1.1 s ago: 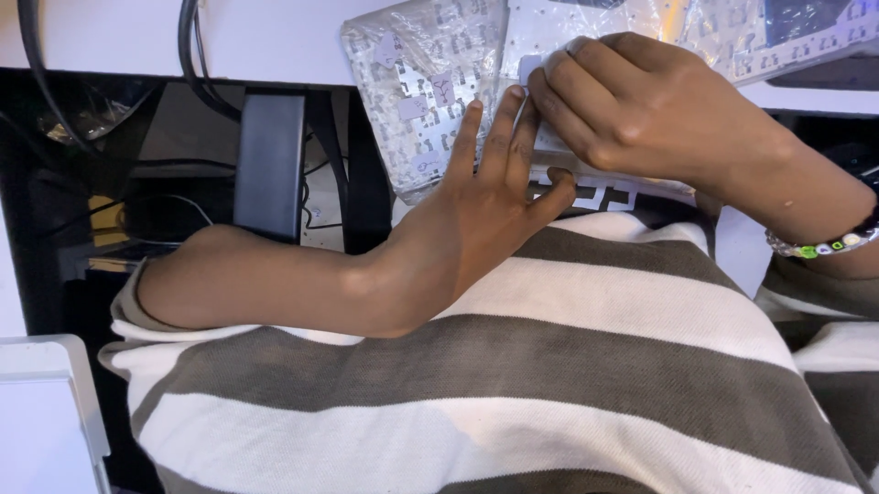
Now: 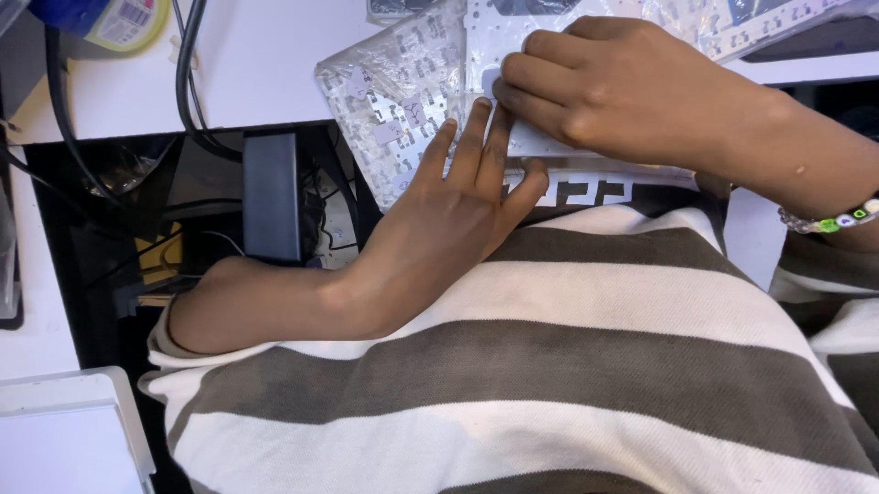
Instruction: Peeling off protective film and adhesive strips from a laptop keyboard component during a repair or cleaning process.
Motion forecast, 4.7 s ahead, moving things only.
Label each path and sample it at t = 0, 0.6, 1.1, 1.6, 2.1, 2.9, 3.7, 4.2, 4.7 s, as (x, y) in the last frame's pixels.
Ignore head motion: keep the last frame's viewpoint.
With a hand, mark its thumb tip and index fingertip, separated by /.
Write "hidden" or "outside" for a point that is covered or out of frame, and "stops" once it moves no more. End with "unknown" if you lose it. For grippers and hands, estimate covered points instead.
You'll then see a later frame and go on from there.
left hand: (489, 188)/(520, 166) (503, 164)/(515, 163) (511, 140)/(521, 141) (490, 133)/(528, 135) (498, 131)/(525, 134) (520, 136)/(525, 131) (517, 135)/(521, 135) (506, 114)/(533, 109) (573, 94)/(613, 36)
right hand: (537, 89)/(513, 83) (538, 86)/(515, 76) (533, 80)/(518, 75) (530, 76)/(512, 72) (525, 73)/(509, 68) (522, 71)/(504, 64) (652, 484)/(657, 460) unknown

